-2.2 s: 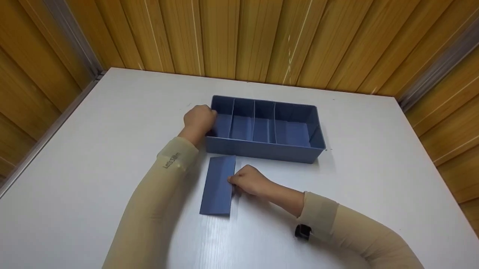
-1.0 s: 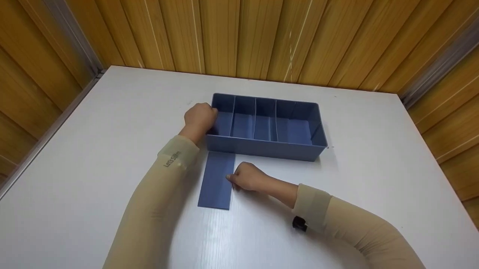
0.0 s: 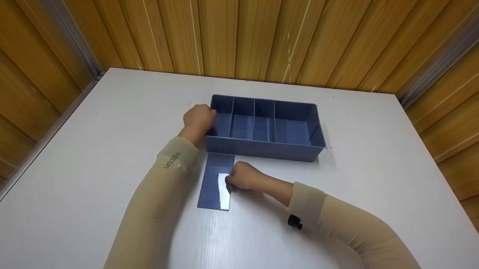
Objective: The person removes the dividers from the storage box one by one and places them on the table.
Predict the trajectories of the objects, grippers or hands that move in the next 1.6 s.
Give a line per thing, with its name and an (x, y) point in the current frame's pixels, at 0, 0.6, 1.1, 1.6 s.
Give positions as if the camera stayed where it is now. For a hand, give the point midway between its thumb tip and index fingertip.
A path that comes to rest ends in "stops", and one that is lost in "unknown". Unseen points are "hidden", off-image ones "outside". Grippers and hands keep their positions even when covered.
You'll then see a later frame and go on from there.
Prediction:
right hand: (237, 189) (237, 184) (253, 153) (276, 133)

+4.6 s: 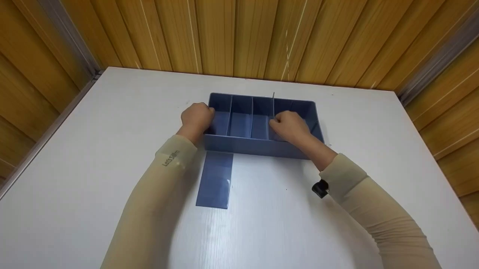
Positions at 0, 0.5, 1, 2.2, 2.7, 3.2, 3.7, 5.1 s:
right hand: (282, 127) (283, 126) (283, 123) (284, 120) (286, 119) (287, 118) (287, 119) (289, 115)

